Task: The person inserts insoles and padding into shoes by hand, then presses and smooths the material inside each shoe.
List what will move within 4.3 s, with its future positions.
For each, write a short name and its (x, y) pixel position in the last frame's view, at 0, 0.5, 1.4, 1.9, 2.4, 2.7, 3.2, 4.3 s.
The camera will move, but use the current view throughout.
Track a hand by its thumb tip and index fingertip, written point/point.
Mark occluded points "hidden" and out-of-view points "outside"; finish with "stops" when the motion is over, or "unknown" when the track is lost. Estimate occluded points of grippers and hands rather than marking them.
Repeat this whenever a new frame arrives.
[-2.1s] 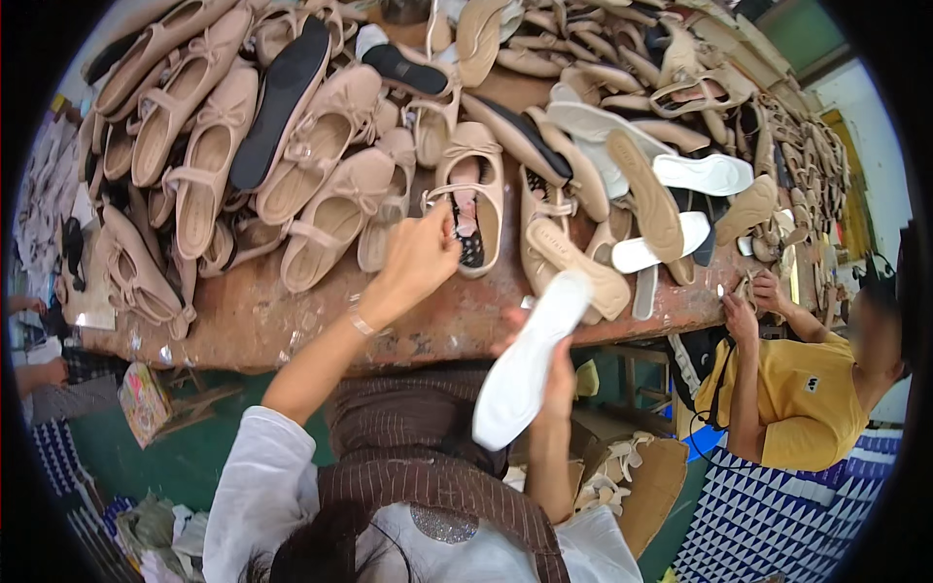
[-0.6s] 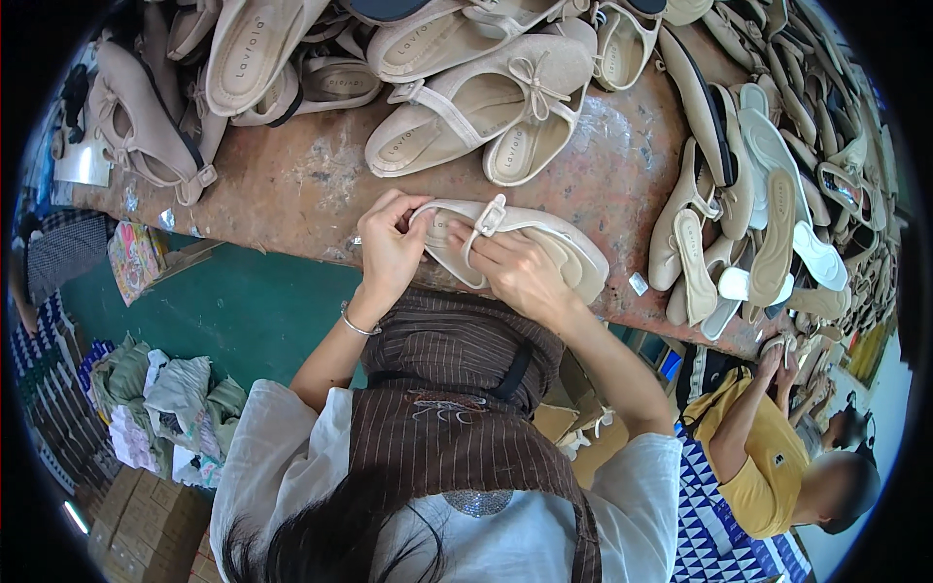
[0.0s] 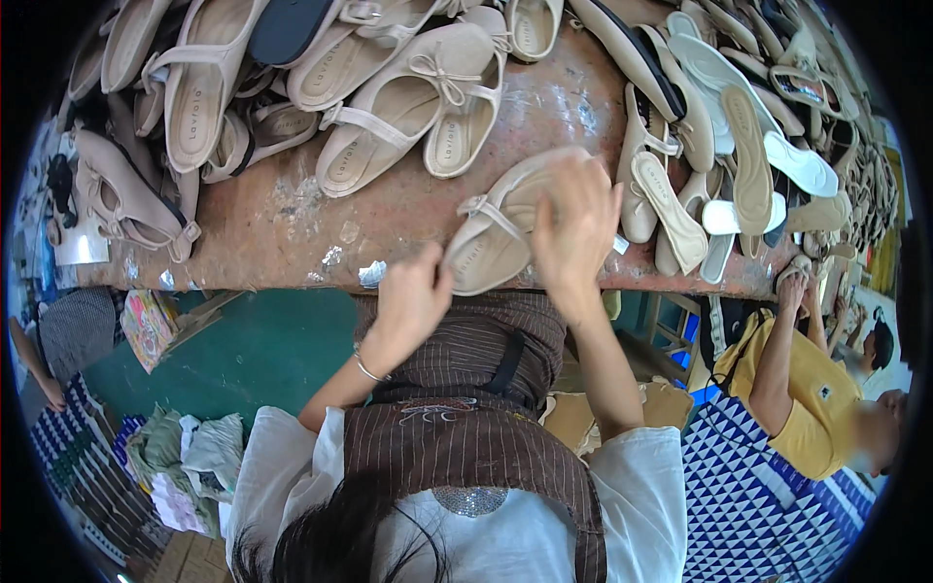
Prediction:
beige strap shoe with bow: (510, 219) (529, 210) (537, 196) (535, 177) hidden hidden hidden hidden
beige insole with white underside: (513, 226) (524, 244) hidden hidden hidden hidden hidden hidden
beige strap shoe with bow: (630, 55) (630, 55) (630, 55) (630, 55) (630, 55) (630, 55) outside (550, 169)
beige insole with white underside: (748, 157) (748, 157) (748, 157) (748, 157) (736, 148) (767, 135) (752, 121) (625, 277)
beige insole with white underside: (735, 82) (735, 82) (735, 82) (735, 82) (735, 82) (778, 43) (775, 41) (595, 20)
left hand: (444, 259)/(432, 264) (494, 314)/(504, 274) (506, 308)/(513, 275) (520, 265)/(523, 237) unknown
right hand: (544, 199)/(550, 173) (511, 276)/(512, 242) (535, 207)/(544, 184) (550, 205)/(543, 190) (730, 139)/(742, 130) (776, 120)/(772, 114) (778, 95)/(773, 86) (646, 248)/(613, 217)

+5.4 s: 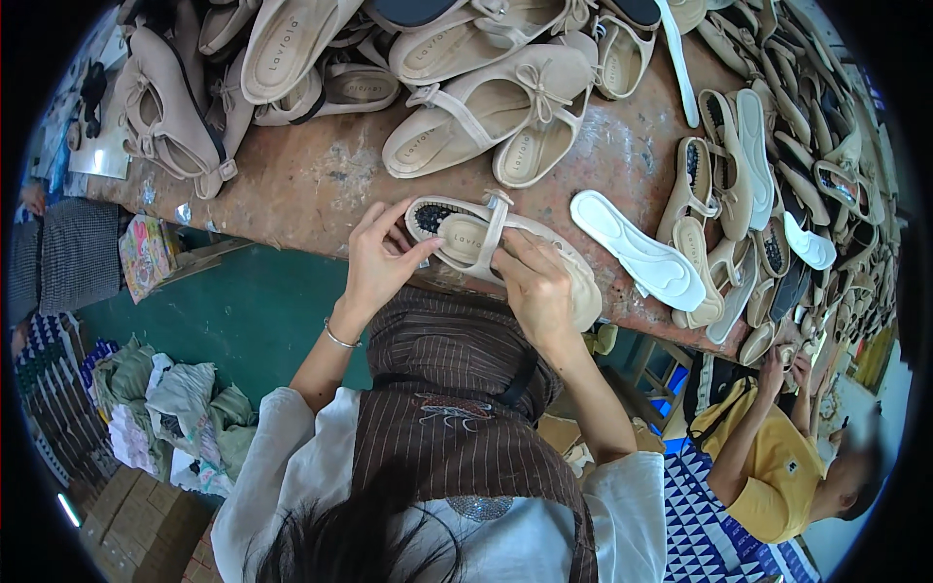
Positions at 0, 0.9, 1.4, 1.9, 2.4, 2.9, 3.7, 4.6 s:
beige strap shoe with bow: (503, 248) (501, 253) (552, 241) (553, 216) (556, 212) (549, 202) hidden hidden
beige insole with white underside: (518, 262) (510, 261) (554, 247) (549, 232) (566, 216) hidden hidden hidden
beige insole with white underside: (637, 251) (637, 251) (637, 251) (637, 251) (637, 251) (637, 251) (642, 222) (569, 274)
left hand: (437, 242)/(416, 200) (424, 208)/(423, 203) (485, 289)/(467, 294) (502, 321)/(518, 284) (517, 321)/(527, 283) (516, 305)/(529, 271) outside (816, 196)/(825, 176)
right hand: (503, 266)/(495, 248) (486, 278)/(462, 245) (603, 212)/(632, 183) (534, 253)/(552, 218) (547, 244)/(564, 204) (546, 215)/(551, 206) (697, 235)/(704, 222) (625, 272)/(598, 244)

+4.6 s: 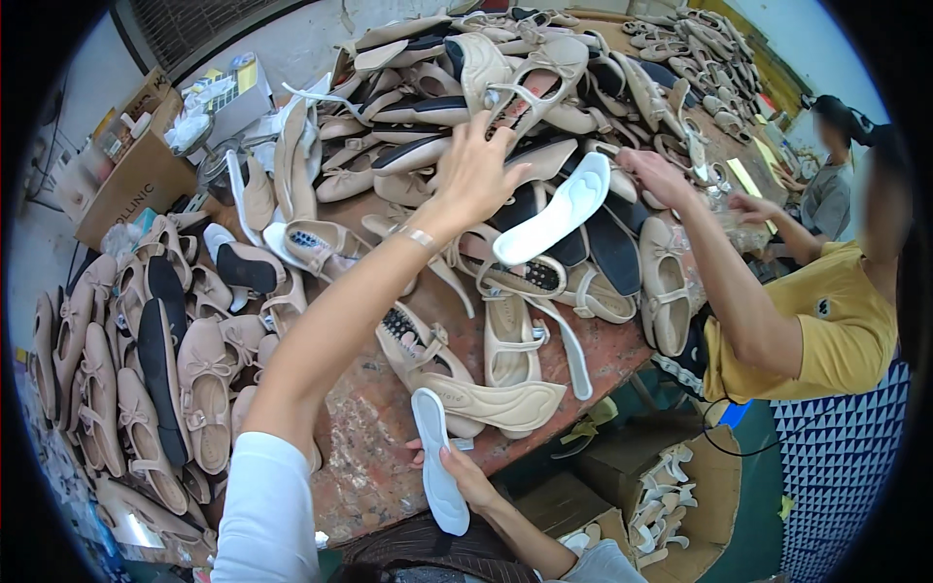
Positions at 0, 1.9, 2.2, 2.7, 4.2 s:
beige insole with white underside: (439, 461) (387, 489) (382, 490) (378, 489) (391, 474)
beige strap shoe with bow: (534, 87) (351, 496) (352, 494) (351, 493) (355, 449)
left hand: (514, 163)/(498, 134) (329, 509)/(311, 493) (334, 501)/(314, 490) (331, 499)/(317, 492) (406, 521)/(386, 490)
right hand: (439, 446)/(413, 440) (373, 506)/(367, 502) (360, 501)/(357, 499) (356, 505)/(352, 501) (379, 496)/(367, 479)

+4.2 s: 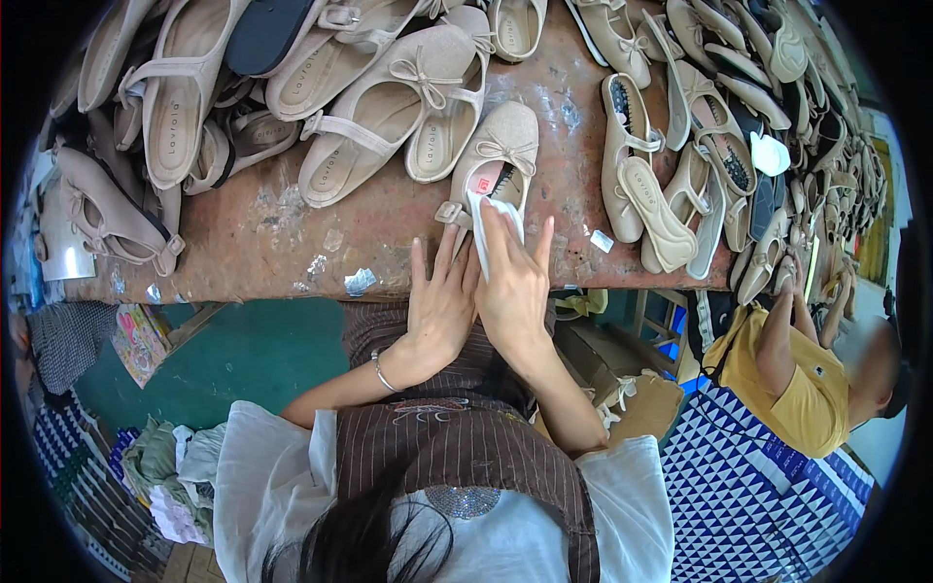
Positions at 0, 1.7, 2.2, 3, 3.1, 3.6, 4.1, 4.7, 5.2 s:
beige strap shoe with bow: (493, 182) (493, 149) hidden hidden hidden hidden hidden hidden hidden
beige insole with white underside: (656, 213) (656, 213) (638, 201) (638, 200) (733, 192) (743, 209) (728, 235) (654, 273) (754, 261)
beige strap shoe with bow: (682, 204) (682, 204) (682, 204) (457, 80) (432, 112) (467, 166) (376, 146) (403, 151) (334, 184)
beige strap shoe with bow: hidden hidden (767, 223) (767, 223) (767, 223) (743, 178) (474, 191) (539, 238) (449, 241)
beige strap shoe with bow: hidden hidden hidden hidden hidden hidden hidden (689, 169) (492, 191)
left hand: (475, 297)/(477, 249) (436, 232)/(431, 222) unknown
right hand: (482, 251)/(483, 224) (556, 214)/(551, 183) (628, 236)/(657, 212) (628, 240)/(670, 188) (692, 224)/(724, 207) (718, 220)/(727, 223) (714, 226)/(734, 226) (615, 293)/(668, 215) (735, 261)/(748, 266)

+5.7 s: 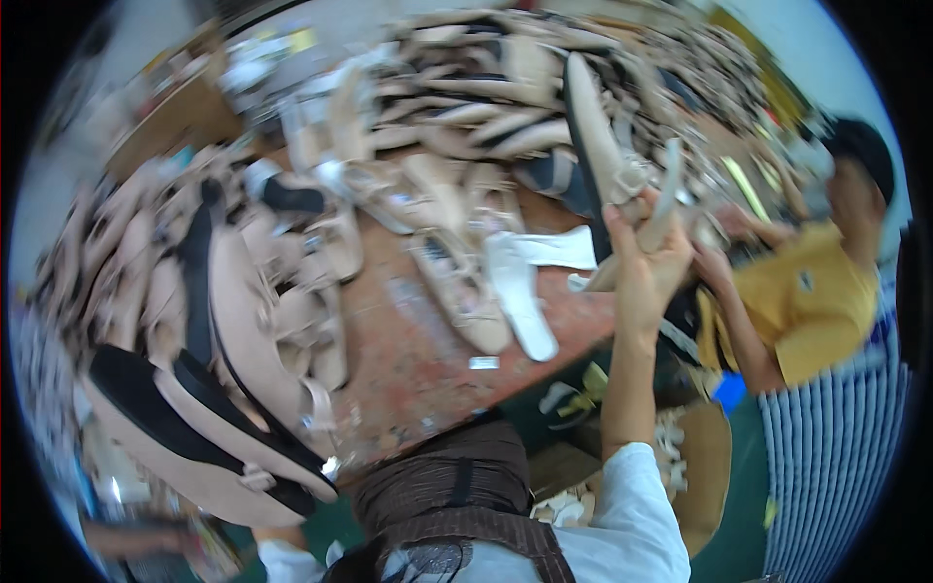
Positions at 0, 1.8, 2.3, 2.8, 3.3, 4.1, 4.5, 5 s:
beige insole with white underside: (653, 216) (643, 262) (333, 253) (575, 242) (598, 275) hidden hidden hidden
beige strap shoe with bow: (459, 289) (459, 289) (463, 282) (437, 336) (399, 409) stops
beige strap shoe with bow: (605, 146) (667, 201) (219, 200) stops
beige insole with white underside: (519, 296) (519, 296) (519, 296) (519, 296) (518, 313) (639, 237) (572, 220) hidden
right hand: (610, 209)/(628, 186) (644, 225)/(651, 227) (318, 275)/(318, 230) (569, 256)/(589, 233) (501, 323)/(521, 280) (623, 277)/(629, 254) (571, 251)/(587, 225) (441, 215)/(450, 177)

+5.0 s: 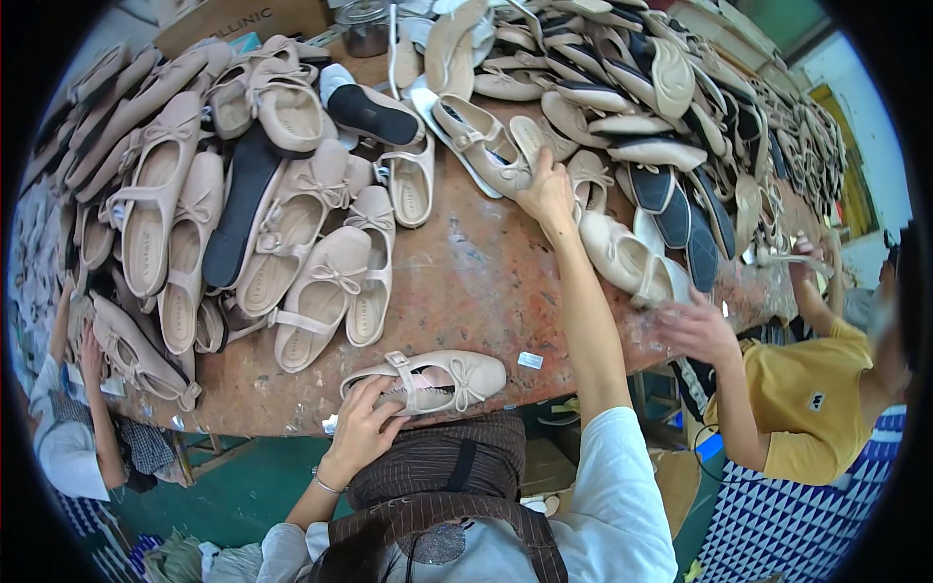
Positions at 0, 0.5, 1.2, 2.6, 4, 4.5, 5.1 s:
beige strap shoe with bow: (426, 382) (424, 384) (428, 380) (430, 377) (464, 344) (454, 336) (265, 205)
beige insole with white underside: (536, 157) (544, 296) (482, 388) (427, 380) (453, 350) hidden hidden
left hand: (402, 420)/(396, 406) (365, 398)/(347, 375) (383, 398)/(353, 366) (361, 373)/(360, 371) (460, 439)/(460, 410) (447, 433)/(450, 405) (230, 345)/(219, 317)
right hand: (526, 187)/(547, 151) (539, 312)/(573, 247) (491, 392)/(473, 377) (429, 403)/(414, 384) (453, 375)/(460, 337) (446, 343)/(452, 330) (659, 281)/(658, 268)

